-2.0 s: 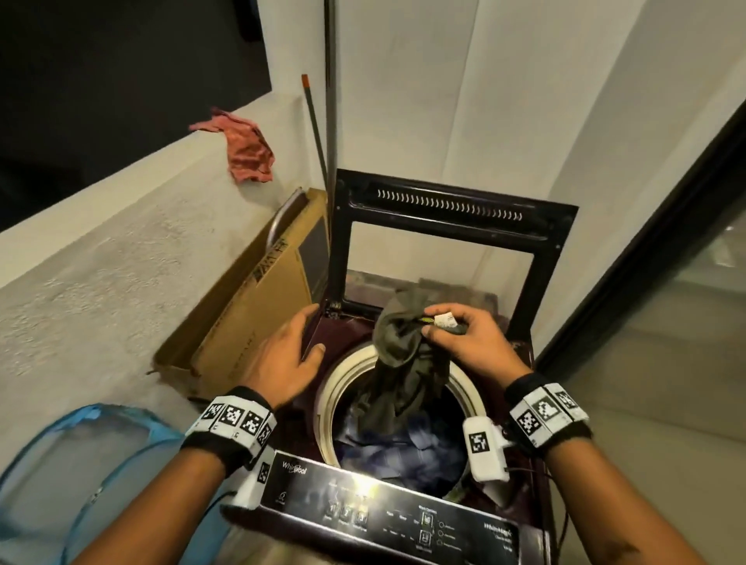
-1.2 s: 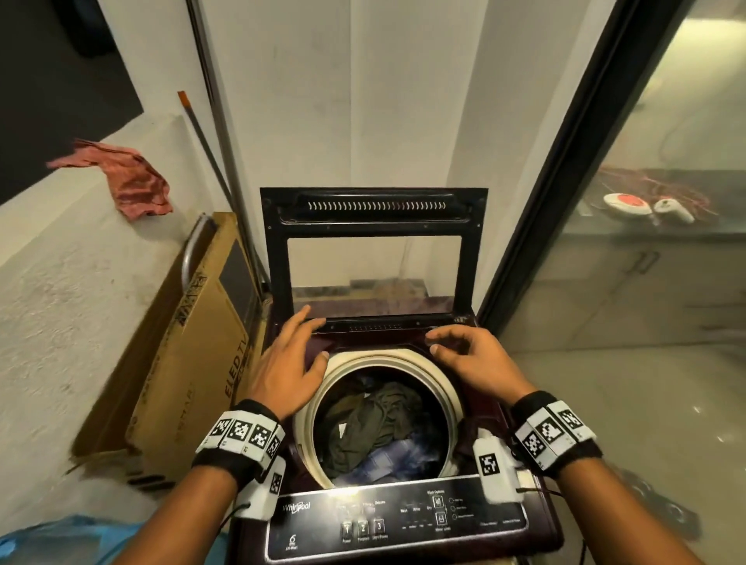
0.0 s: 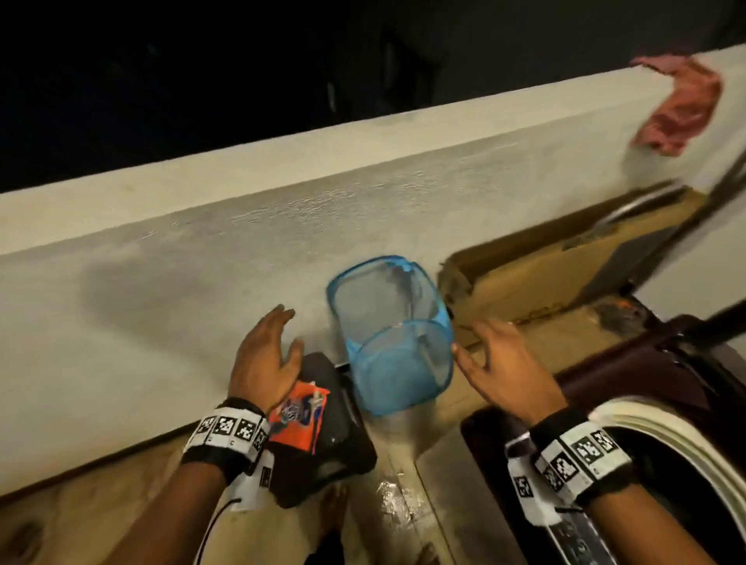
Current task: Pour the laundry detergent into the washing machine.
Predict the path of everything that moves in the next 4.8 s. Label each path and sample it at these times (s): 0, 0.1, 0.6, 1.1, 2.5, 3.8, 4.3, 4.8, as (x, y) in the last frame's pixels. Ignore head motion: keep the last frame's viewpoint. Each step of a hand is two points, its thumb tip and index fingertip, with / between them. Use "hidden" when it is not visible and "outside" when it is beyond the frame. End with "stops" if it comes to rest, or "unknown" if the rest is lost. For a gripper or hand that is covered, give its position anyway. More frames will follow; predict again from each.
orange detergent pouch: (298, 416) (298, 416) (298, 416) (293, 415) (268, 303) outside outside outside
pink plastic spoon: hidden hidden hidden hidden (266, 310) outside outside outside
left hand: (299, 342)/(293, 318) (246, 366)/(240, 347) (207, 455)/(203, 436) (215, 462)/(213, 444) (233, 296)/(292, 295) (731, 359)/outside outside outside
right hand: (454, 349)/(460, 332) (390, 357)/(392, 341) (296, 402)/(297, 395) (309, 406)/(313, 397) (276, 321)/(274, 320) outside outside outside

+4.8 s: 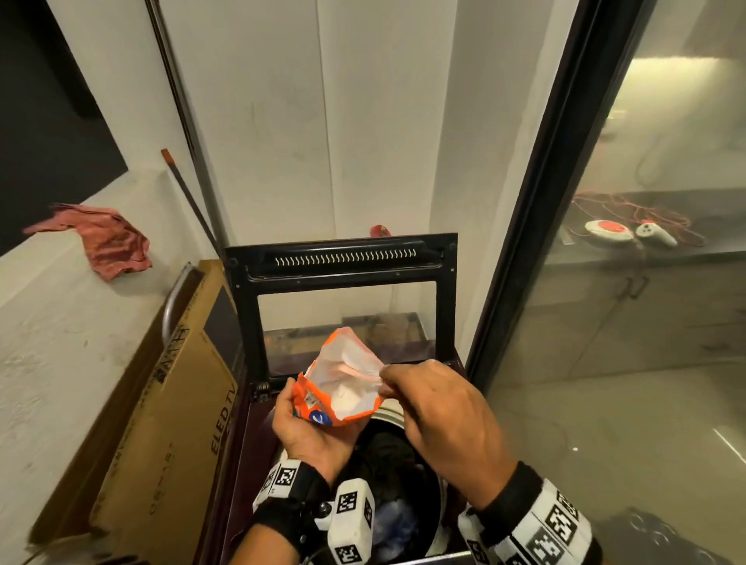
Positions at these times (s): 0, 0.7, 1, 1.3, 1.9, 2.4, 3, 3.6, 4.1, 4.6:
orange detergent pouch: (338, 382) (337, 378) (331, 386) (333, 392) (336, 390) (337, 390) (335, 403) (362, 412) (408, 441) (422, 469)
pink plastic spoon: (362, 375) (351, 367) (350, 378) (349, 385) (347, 388) (347, 395) (367, 407) (399, 416) (461, 461) (518, 514)
left hand: (298, 377)/(339, 360) (291, 361)/(323, 348) (289, 365)/(323, 345) (288, 369)/(320, 354) (289, 370)/(321, 355) (288, 374)/(323, 362) (285, 384)/(316, 375) (317, 387)/(357, 392) (371, 411)/(401, 422) (391, 440)/(415, 457)
right hand: (400, 402)/(385, 382) (365, 376)/(367, 362) (366, 382)/(364, 372) (356, 393)/(360, 395) (354, 401)/(356, 397) (353, 411)/(357, 418) (382, 401)/(378, 404) (435, 417)/(431, 420) (501, 477)/(494, 477) (581, 559)/(570, 552)

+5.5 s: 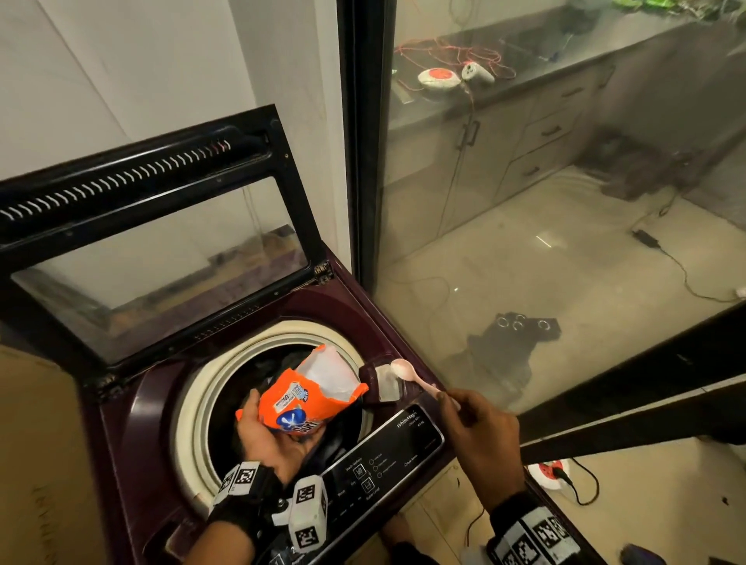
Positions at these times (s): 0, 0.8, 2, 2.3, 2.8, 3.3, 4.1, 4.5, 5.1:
orange detergent pouch: (308, 394) (303, 403) (291, 397) (283, 391) (260, 407) (252, 415) outside outside outside
pink plastic spoon: (422, 383) (413, 391) (382, 369) (322, 393) (319, 390) (315, 372) hidden hidden hidden
left hand: (259, 389)/(296, 389) (255, 398)/(291, 398) (244, 397)/(284, 390) (237, 386)/(279, 379) (217, 399)/(271, 383) (203, 414)/(274, 394) outside outside outside
right hand: (440, 404)/(438, 395) (428, 425)/(423, 414) (431, 409)/(428, 385) (358, 396)/(357, 382) (271, 464)/(298, 336) (299, 412)/(285, 340) (111, 560)/(20, 564) outside outside

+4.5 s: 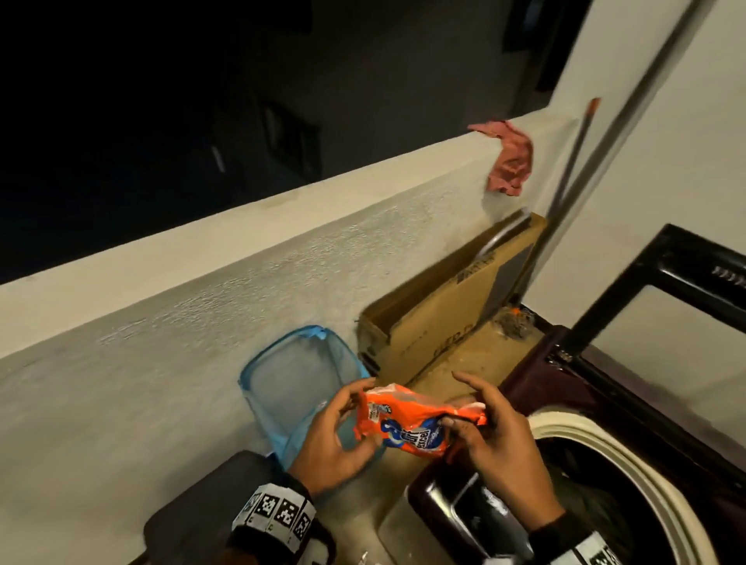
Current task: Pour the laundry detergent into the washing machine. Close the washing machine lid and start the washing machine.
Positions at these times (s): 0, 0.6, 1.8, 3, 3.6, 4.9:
orange detergent pouch: (414, 421) (158, 533) (192, 551) (232, 501) hidden hidden
washing machine lid with window: (682, 344) (682, 344) (682, 344) (682, 344) (682, 344) outside
left hand: (378, 434)/(369, 383) outside/(133, 557) outside (381, 423)/(391, 395) outside outside
right hand: (450, 422)/(450, 378) (226, 501)/(200, 472) (238, 513)/(236, 497) (432, 423)/(429, 394) outside outside

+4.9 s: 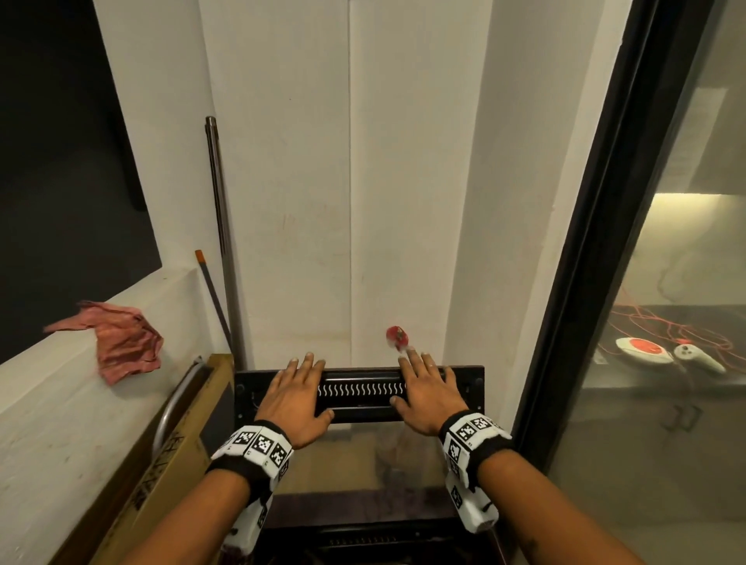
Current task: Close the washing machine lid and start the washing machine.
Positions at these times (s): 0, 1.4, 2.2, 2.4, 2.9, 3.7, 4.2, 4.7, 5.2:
washing machine lid with window: (361, 452) outside outside stops
left hand: (333, 406)/(321, 355) outside outside outside outside outside outside outside outside
right hand: (393, 395)/(402, 355) outside outside outside outside outside outside outside outside

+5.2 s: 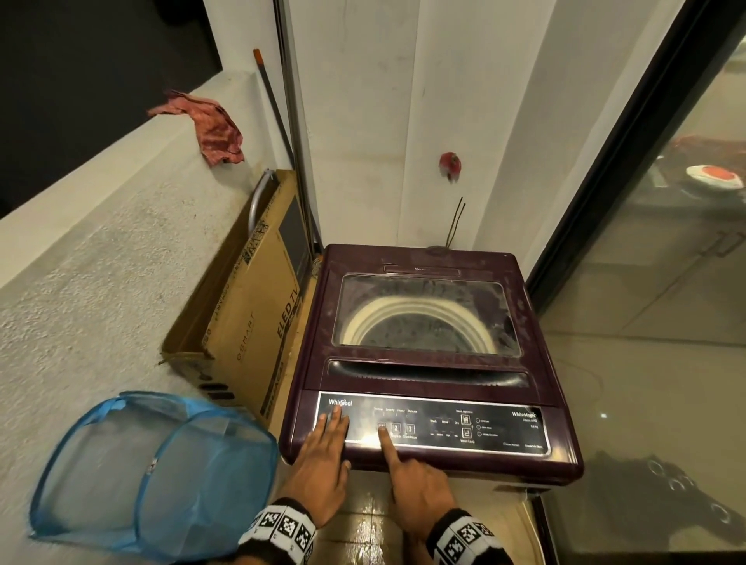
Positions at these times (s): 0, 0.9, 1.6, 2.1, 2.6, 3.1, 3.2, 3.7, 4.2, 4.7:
left hand: (348, 457)/(345, 408) (349, 470)/(343, 409) (350, 478)/(340, 410) (350, 480)/(338, 410) (352, 481)/(338, 410) (355, 481)/(338, 410) (354, 482)/(337, 409) (361, 481)/(340, 410) stops
right hand: (400, 490)/(385, 420) (395, 487)/(384, 421) (402, 489)/(394, 424) (409, 487)/(400, 422) (407, 487)/(399, 423) (411, 485)/(401, 421) (411, 483)/(401, 419) (405, 480)/(401, 420) (410, 478)/(400, 416) (428, 485)/(424, 420)

